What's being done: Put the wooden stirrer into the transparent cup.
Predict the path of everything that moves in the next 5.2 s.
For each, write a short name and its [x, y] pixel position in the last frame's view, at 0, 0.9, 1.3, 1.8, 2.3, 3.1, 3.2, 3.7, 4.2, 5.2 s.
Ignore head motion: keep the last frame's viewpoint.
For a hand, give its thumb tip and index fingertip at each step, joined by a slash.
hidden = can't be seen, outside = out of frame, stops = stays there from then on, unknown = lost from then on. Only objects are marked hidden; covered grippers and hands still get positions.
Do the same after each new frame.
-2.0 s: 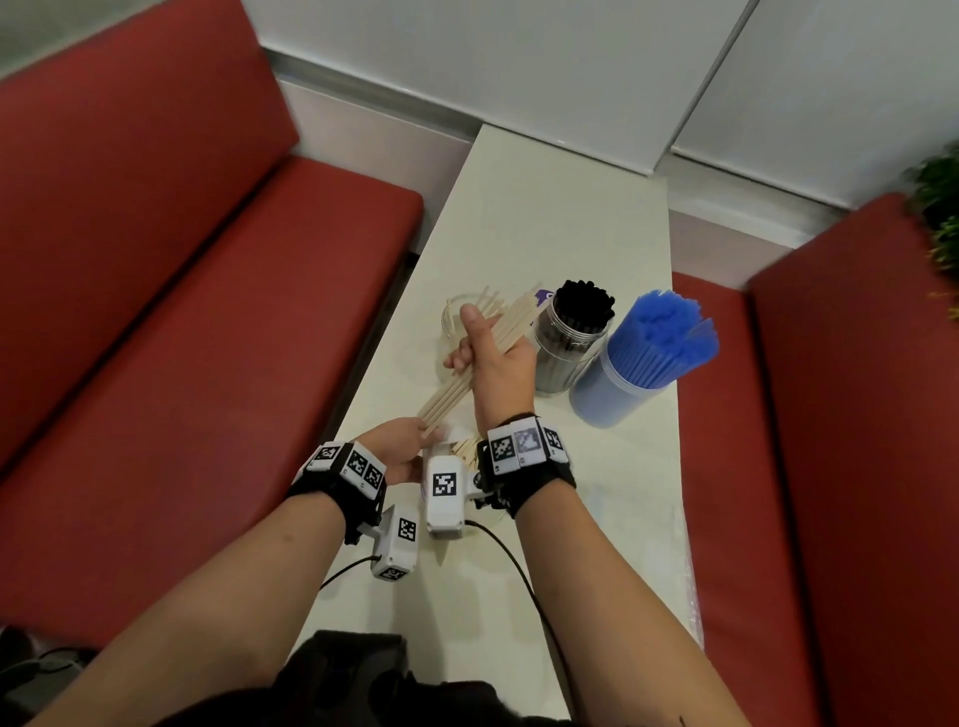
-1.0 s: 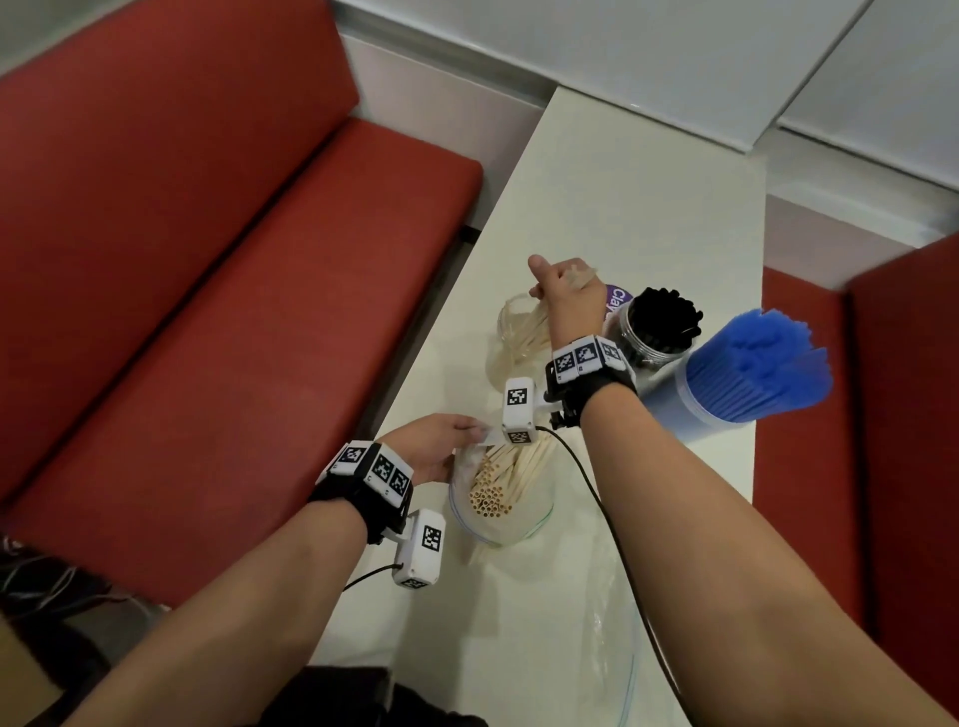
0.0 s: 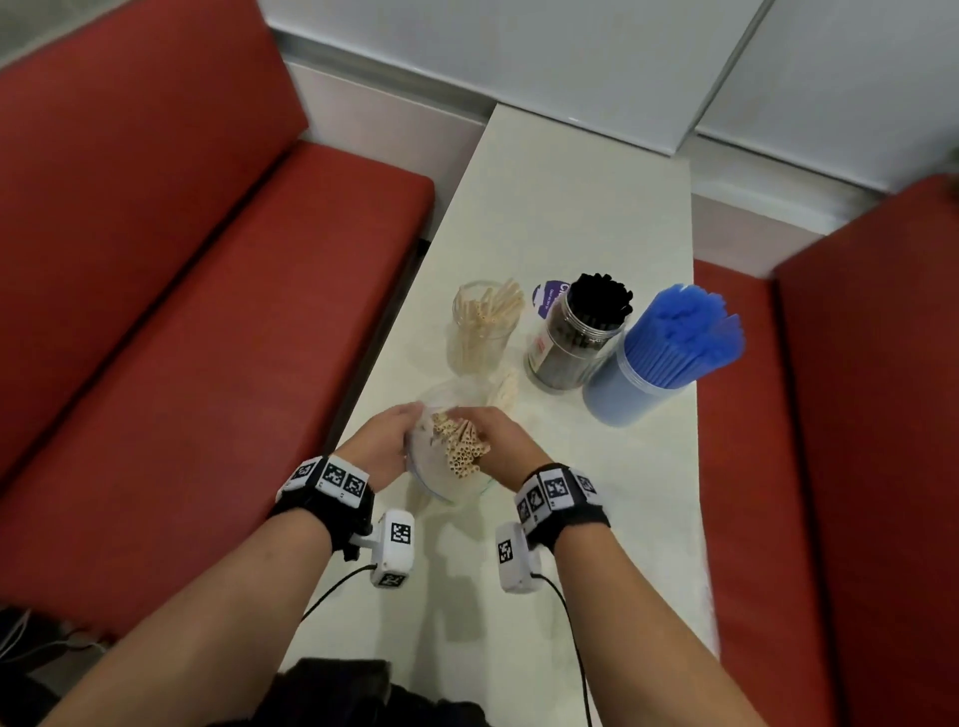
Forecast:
clear plastic zip bag: [454, 447] [487, 459] [466, 462] [486, 464] [475, 444] [463, 463] [460, 462] [456, 450] [462, 459] [479, 446]
bunch of wooden stirrers: hidden hidden [499, 426] [510, 434] [524, 417] [521, 396] [528, 389] [508, 397] [550, 299] [511, 241]
left hand: [424, 405]/[446, 417] [454, 467]/[468, 417] [425, 433]/[440, 430] [480, 433]/[440, 425] [439, 437]/[442, 425] [449, 432]/[453, 436] [447, 436]/[451, 436] [442, 439]/[450, 444] [447, 440]/[459, 446] [437, 413]/[455, 412]
right hand: [466, 457]/[449, 420] [472, 444]/[483, 449] [489, 431]/[499, 432] [499, 436]/[503, 442] [508, 409]/[507, 411] [490, 358]/[501, 390] [502, 338]/[515, 375] [501, 339]/[510, 381] [497, 273]/[520, 307] [474, 219]/[491, 246]

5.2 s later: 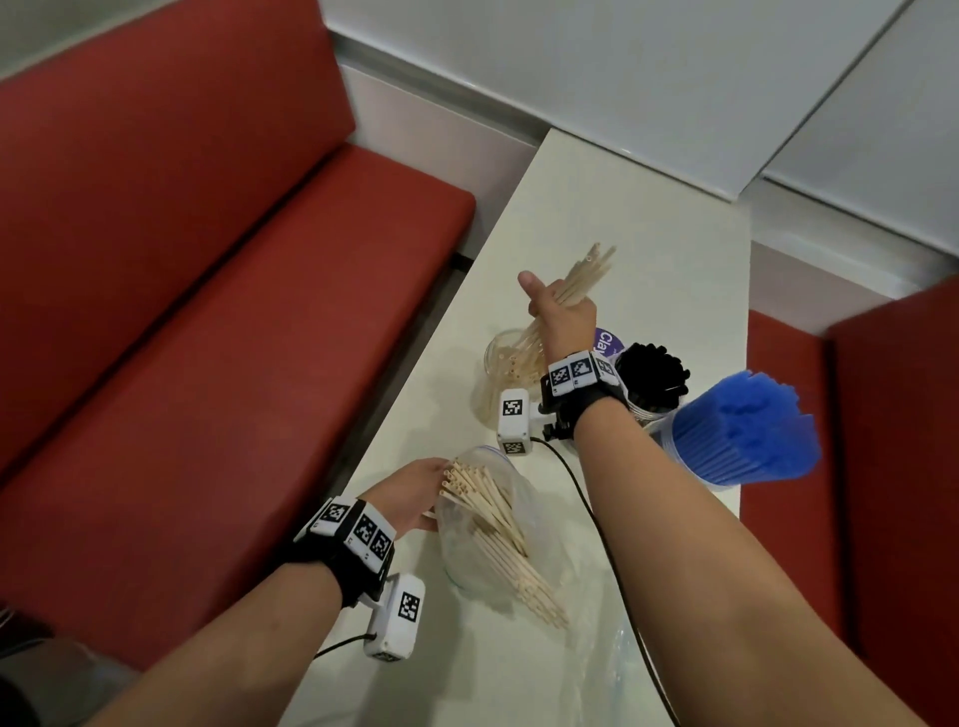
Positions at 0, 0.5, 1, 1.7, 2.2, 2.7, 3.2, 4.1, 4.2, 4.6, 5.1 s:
clear plastic zip bag: [496, 528] [500, 535] [494, 536] [487, 532] [487, 541] [474, 542] [482, 534] [494, 550] [494, 548] [491, 541] [488, 538]
bunch of wooden stirrers: hidden hidden hidden hidden hidden [518, 499] [555, 483] [561, 337] [552, 342] hidden hidden
left hand: [454, 482]/[474, 483] [461, 484]/[478, 483] [453, 490]/[475, 489] [464, 488]/[476, 496] [478, 503]/[485, 505] [472, 496]/[478, 506] [471, 496]/[478, 502] [461, 486]/[473, 492] stops
right hand: [521, 275]/[535, 305] [511, 300]/[523, 333] [525, 320]/[516, 309] [533, 449]/[511, 434] [493, 531]/[496, 519] [501, 500]/[512, 503] [538, 434]/[544, 471] [553, 292]/[552, 328] [545, 290]/[549, 321] [506, 311]/[512, 292] [486, 345]/[518, 301]

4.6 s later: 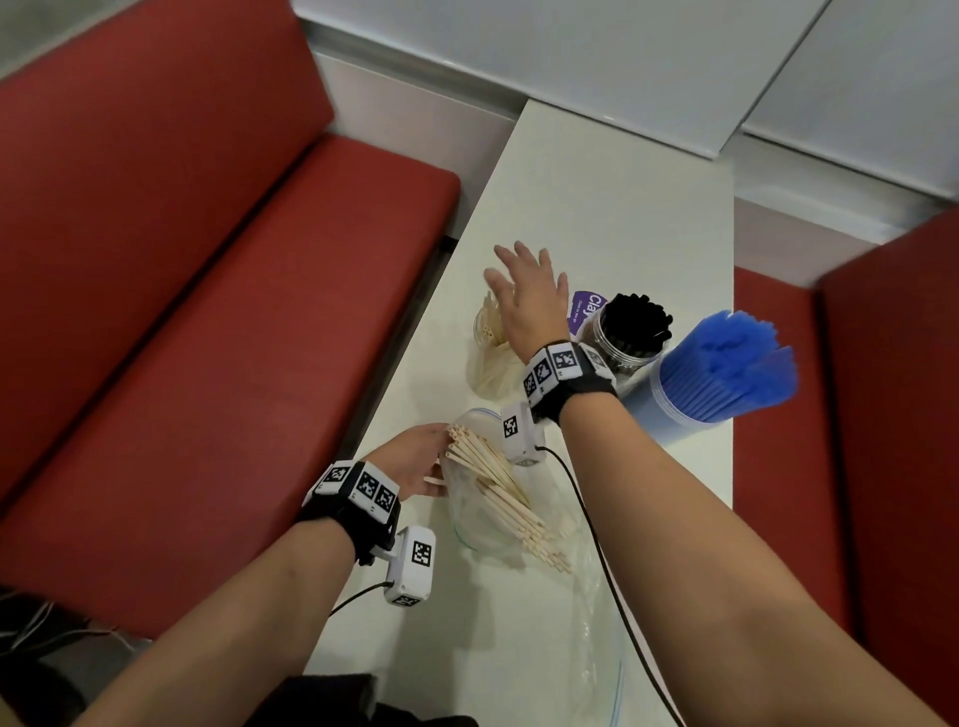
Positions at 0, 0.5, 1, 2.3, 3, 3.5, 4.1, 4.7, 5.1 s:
clear plastic zip bag: [494, 490] [492, 487] [488, 488] [481, 512] [479, 486] [492, 513] [509, 483] [503, 477] [500, 479]
bunch of wooden stirrers: hidden hidden hidden [489, 452] [571, 381] [560, 366] [567, 265] hidden hidden
left hand: [462, 438]/[477, 445] [460, 440]/[475, 444] [456, 445]/[473, 449] [463, 455]/[477, 468] [466, 453]/[476, 461] [477, 467]/[488, 473] [464, 445]/[476, 449] [459, 437]/[466, 429] [456, 428]/[447, 417]
right hand: [492, 270]/[497, 253] [476, 305]/[503, 261] [489, 316]/[526, 273] [488, 466]/[482, 464] [550, 322]/[565, 361] [542, 308]/[553, 339] [543, 226]/[544, 259] [492, 269]/[499, 252] [481, 311]/[513, 272]

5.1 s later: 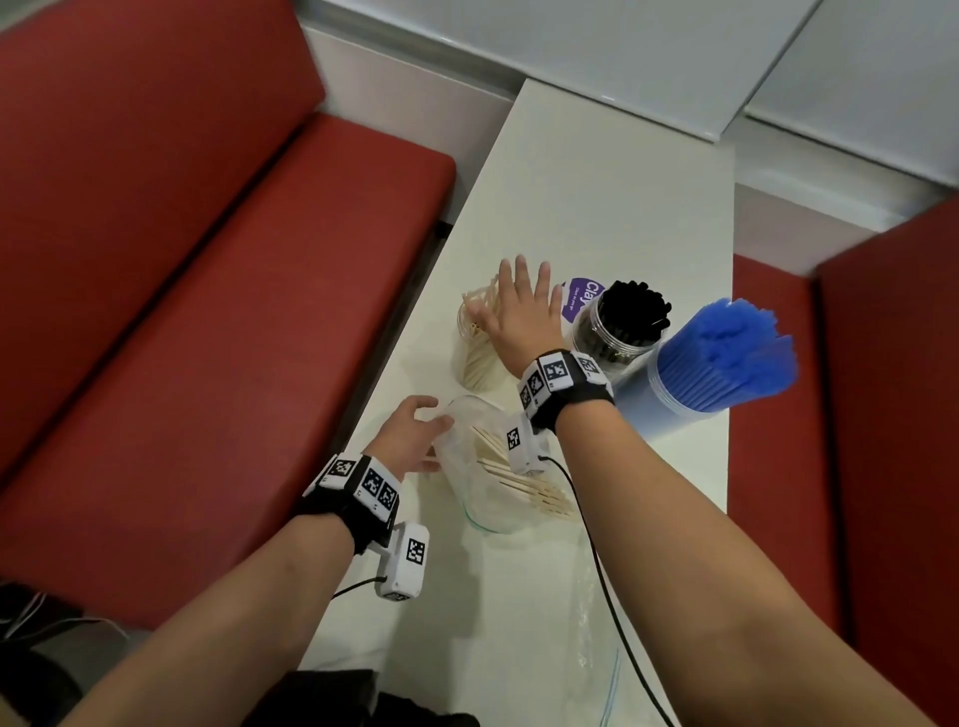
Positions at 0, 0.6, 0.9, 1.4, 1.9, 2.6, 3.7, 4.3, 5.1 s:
clear plastic zip bag: [494, 469] [493, 461] [487, 469] [507, 494] [496, 507] stops
bunch of wooden stirrers: hidden hidden hidden [490, 430] [497, 384] [616, 379] [540, 272] [511, 291] hidden
left hand: [450, 418]/[440, 406] [510, 494]/[519, 477] [512, 495]/[516, 495] [502, 391]/[510, 385] [527, 312]/[493, 350] [552, 384]/[562, 449] [509, 410]/[519, 440] [521, 515]/[520, 470] [526, 471]/[512, 469]
right hand: [475, 298]/[509, 258] [562, 484]/[554, 482] [553, 488]/[555, 502] [573, 464]/[566, 476] [546, 419]/[495, 438] [639, 278]/[630, 357] [542, 259]/[535, 265] [497, 284]/[502, 279] [492, 278]/[523, 247]

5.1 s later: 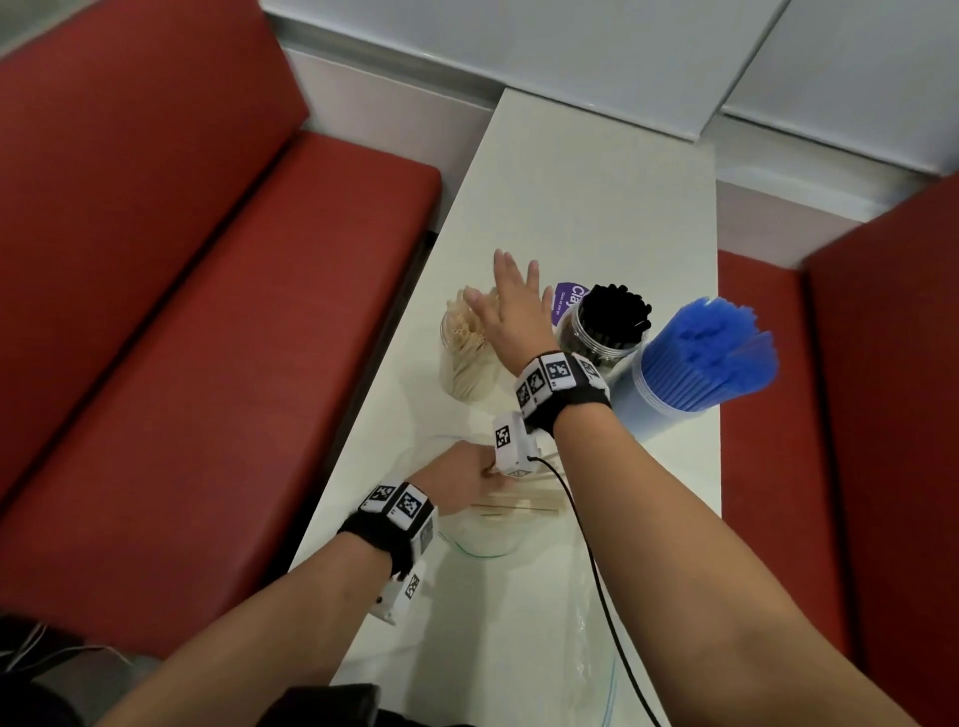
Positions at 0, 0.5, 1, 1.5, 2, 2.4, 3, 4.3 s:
bunch of wooden stirrers: hidden [495, 459] [497, 439] [519, 409] [559, 428] [562, 386] [523, 416] [541, 274]
left hand: [515, 479]/[502, 478] [503, 480]/[497, 479] [517, 445]/[524, 438] [585, 373]/[539, 400] [588, 489]/[536, 477] [536, 351]/[576, 346] [509, 426]/[512, 449] [495, 497]/[500, 496]
right hand: [471, 288]/[501, 256] [545, 397]/[517, 409] [559, 410]/[543, 399] [538, 405]/[480, 421] [541, 359]/[536, 395] [487, 344]/[532, 390] [517, 324]/[532, 382] [540, 254]/[540, 266]

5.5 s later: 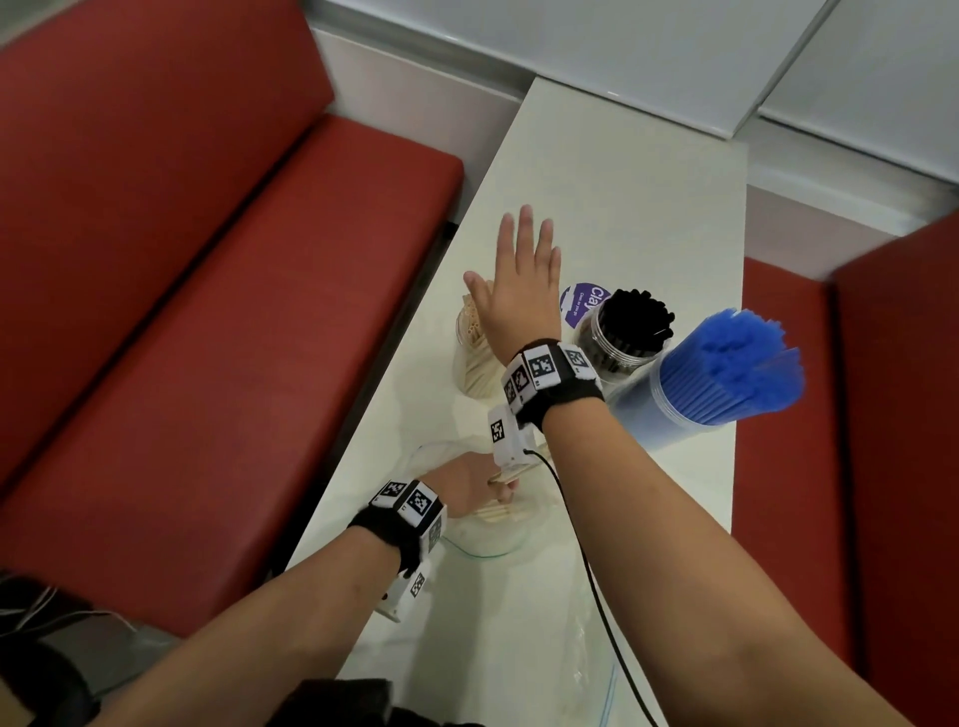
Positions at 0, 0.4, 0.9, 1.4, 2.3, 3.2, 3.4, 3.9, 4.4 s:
bunch of wooden stirrers: [506, 475] [494, 456] [505, 360] [551, 409] [556, 407] [562, 288] [554, 267] [557, 277] [570, 297]
left hand: [511, 484]/[505, 488] [508, 465]/[506, 469] [557, 363]/[546, 349] [586, 455]/[560, 454] [536, 392]/[570, 414] [488, 418]/[506, 448] [501, 458]/[506, 481] [496, 496]/[493, 502] [495, 505]/[487, 509]
right hand: [471, 276]/[508, 228] [513, 265]/[528, 232] [533, 426]/[495, 440] [604, 357]/[533, 354] [485, 363]/[527, 404] [555, 277]/[551, 285] [555, 256]/[549, 263] [558, 268]/[552, 272] [576, 290]/[576, 289]

